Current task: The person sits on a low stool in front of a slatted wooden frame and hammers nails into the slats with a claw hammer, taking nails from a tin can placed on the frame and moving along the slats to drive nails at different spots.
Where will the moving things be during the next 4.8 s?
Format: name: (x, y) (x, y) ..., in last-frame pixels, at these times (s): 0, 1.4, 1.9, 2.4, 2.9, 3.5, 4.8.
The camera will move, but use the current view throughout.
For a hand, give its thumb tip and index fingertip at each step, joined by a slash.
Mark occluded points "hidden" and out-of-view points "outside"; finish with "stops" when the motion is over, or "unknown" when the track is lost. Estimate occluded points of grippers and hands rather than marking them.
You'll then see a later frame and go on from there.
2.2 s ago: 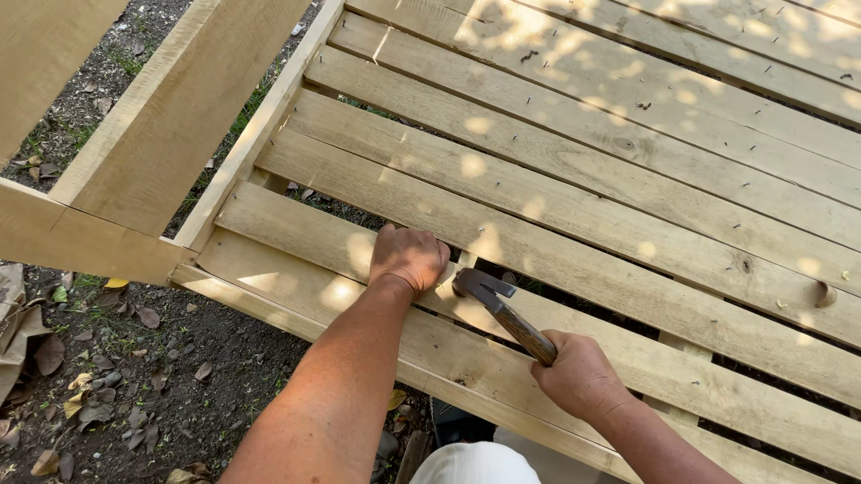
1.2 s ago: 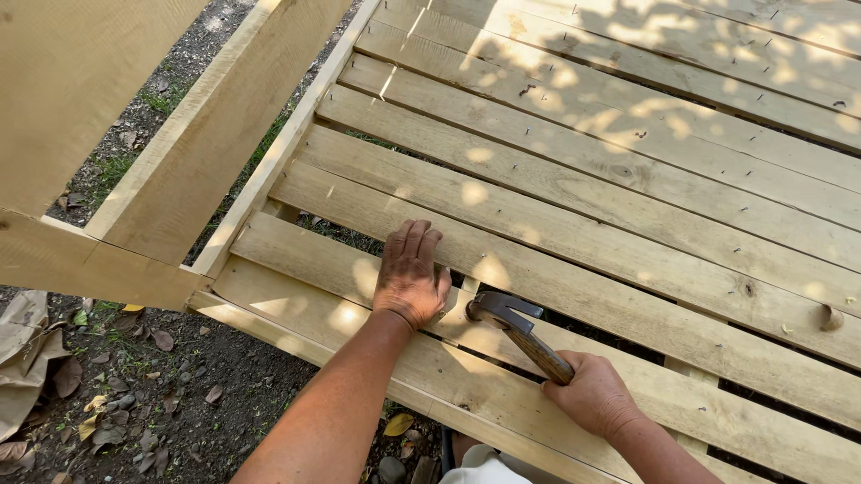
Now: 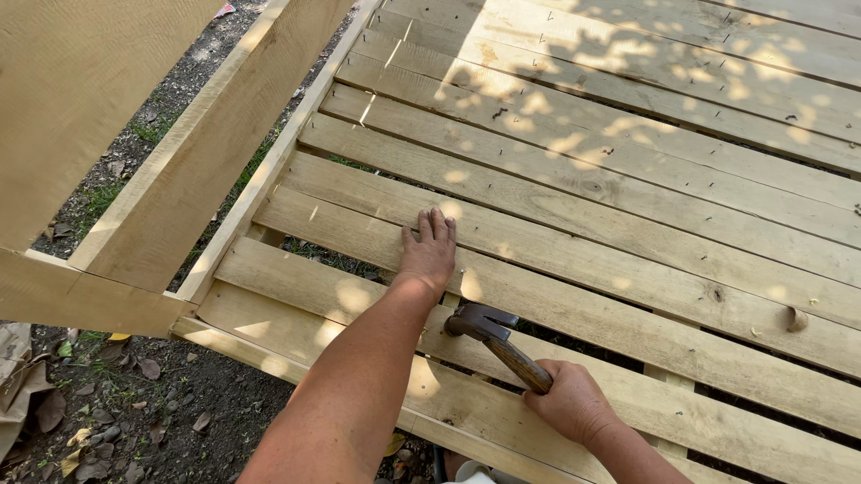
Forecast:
claw hammer with wooden handle: (509, 352) (510, 350) (524, 352) (529, 309) (537, 317) (529, 330) (527, 337)
left hand: (424, 277)/(449, 218) (449, 257)/(446, 245) (453, 249)/(445, 252) (450, 252)/(448, 257) (449, 253)/(445, 256) (447, 246)/(434, 256) (447, 244)/(431, 258)
right hand: (528, 397)/(533, 398) (524, 397)/(533, 394) (529, 397)/(545, 402) (532, 359)/(545, 362) (538, 367)/(552, 375) (536, 377)/(546, 375) (537, 382)/(544, 386)

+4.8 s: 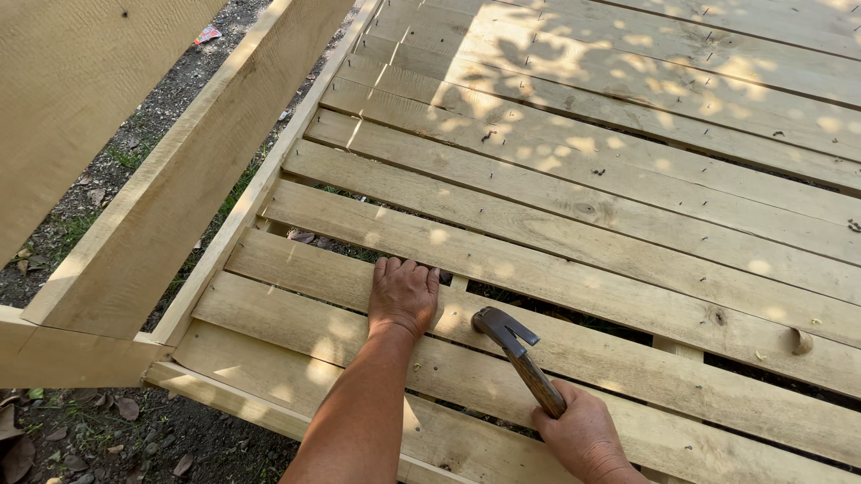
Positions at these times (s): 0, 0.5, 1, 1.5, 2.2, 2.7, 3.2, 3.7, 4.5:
claw hammer with wooden handle: (525, 364) (526, 364) (521, 371) (516, 379) (519, 374) (528, 374) (518, 373) (537, 353) (517, 411)
right hand: (537, 413)/(545, 417) (530, 408)/(547, 425) (518, 410)/(535, 417) (516, 419)/(530, 424) (524, 418)/(534, 420) (523, 416)/(532, 418) (525, 418)/(534, 422) (532, 394)/(544, 399) (542, 419)/(552, 401)

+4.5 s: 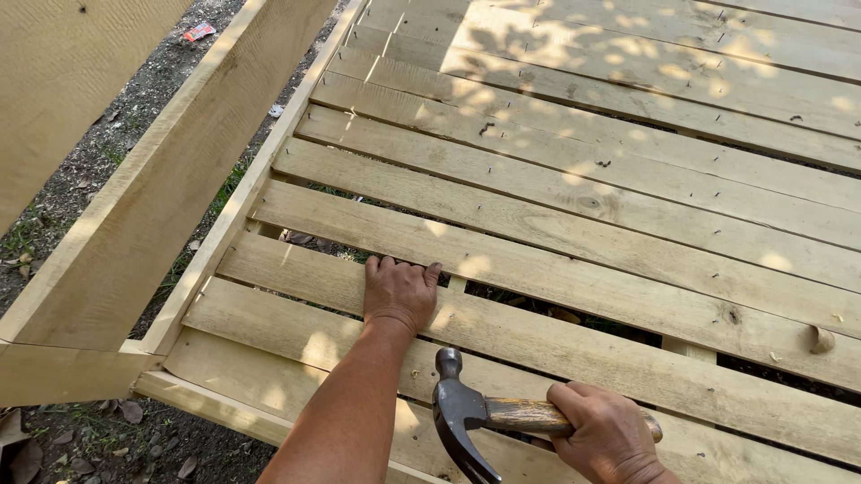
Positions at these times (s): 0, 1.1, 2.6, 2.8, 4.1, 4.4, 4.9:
claw hammer with wooden handle: (518, 414) (515, 381) (531, 357) (522, 368) (522, 336) (513, 355) (514, 342)
right hand: (544, 422)/(555, 404) (527, 398)/(553, 400) (528, 390)/(543, 394) (539, 408)/(546, 410) (510, 379)/(535, 392) (520, 399)/(534, 407) (528, 388)/(540, 398)

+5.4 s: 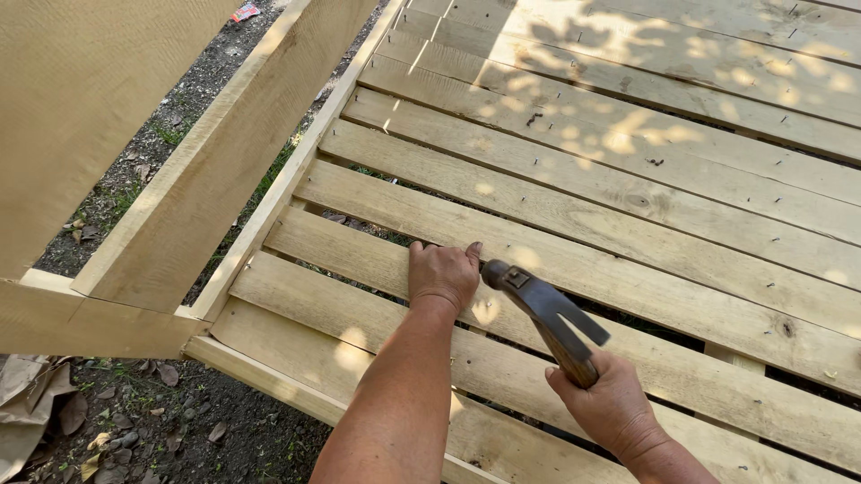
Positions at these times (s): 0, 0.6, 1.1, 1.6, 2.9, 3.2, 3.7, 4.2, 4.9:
claw hammer with wooden handle: (554, 331) (545, 339) (549, 338) (552, 330) (550, 313) (551, 316) (558, 317) (587, 314) (577, 297)
long pale wooden slat: (609, 346) (594, 341) (589, 340) (596, 342) (605, 316) stops
long pale wooden slat: (609, 282) (609, 282) (609, 282) (609, 282) (612, 280) (612, 276) (615, 282) (621, 296) (610, 293)
left hand: (479, 242)/(458, 282) (481, 241)/(460, 283) (480, 240)/(460, 281) (479, 242)/(458, 281) (463, 249)/(486, 188) (470, 253)/(484, 192) (489, 212)/(477, 212) (493, 219)/(482, 225) (494, 222)/(483, 228)
right hand: (548, 372)/(566, 386) (559, 387)/(561, 387) (570, 382)/(578, 390) (585, 373)/(587, 378) (578, 375)/(584, 372) (576, 375)/(582, 372) (578, 375)/(585, 371) (588, 368)/(603, 369) (576, 347)/(585, 349)

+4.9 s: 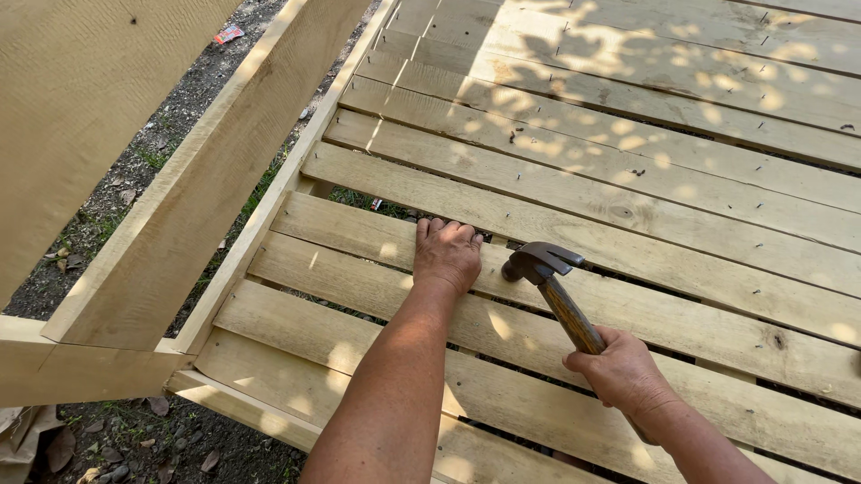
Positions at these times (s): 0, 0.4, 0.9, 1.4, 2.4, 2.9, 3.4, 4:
claw hammer with wooden handle: (565, 309) (573, 304) (575, 303) (560, 314) (560, 296) (558, 282) (567, 272) (543, 299)
right hand: (567, 361)/(576, 361) (566, 356)/(576, 356) (565, 353)/(575, 355) (576, 366)/(576, 356) (557, 349)/(568, 351) (557, 340)/(571, 341) (556, 337)/(568, 334) (562, 349)/(560, 337)

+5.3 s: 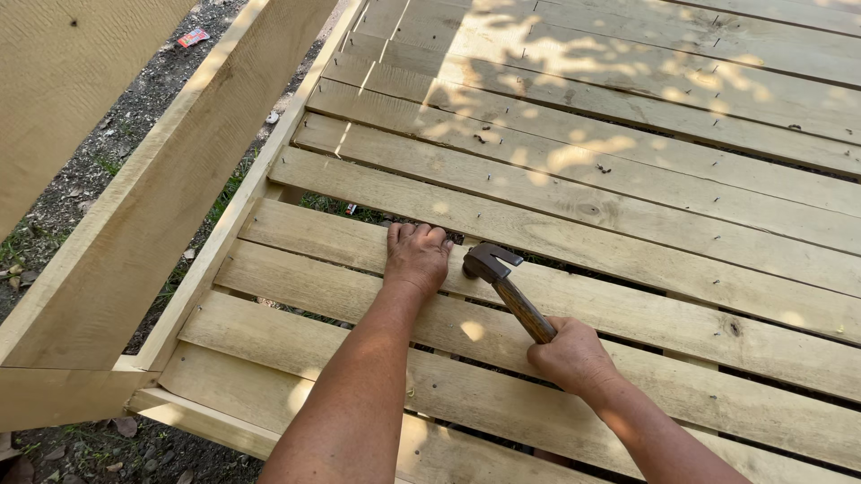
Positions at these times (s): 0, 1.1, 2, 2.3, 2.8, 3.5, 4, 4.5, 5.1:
claw hammer with wooden handle: (517, 300) (542, 256) (558, 256) (569, 258) (550, 258) (561, 244) (541, 268) (540, 269) (543, 222)
long pale wooden slat: (558, 293) (538, 250) stops
long pale wooden slat: (569, 238) (575, 244) (577, 247) (585, 250) (579, 246) (586, 247) (577, 251) (579, 249) (584, 249)
left hand: (450, 241)/(442, 243) (440, 234)/(448, 178) (463, 224)/(453, 193) (473, 211)/(454, 200) (462, 202)/(454, 203) (461, 205)/(452, 212) stops
right hand: (539, 355)/(532, 347) (528, 302)/(539, 302) (536, 301)/(549, 304) (540, 300)/(553, 307) (530, 305)/(544, 308) (539, 301)/(551, 302) (543, 324)/(549, 324) (550, 321)/(551, 320) (525, 281)/(545, 286)

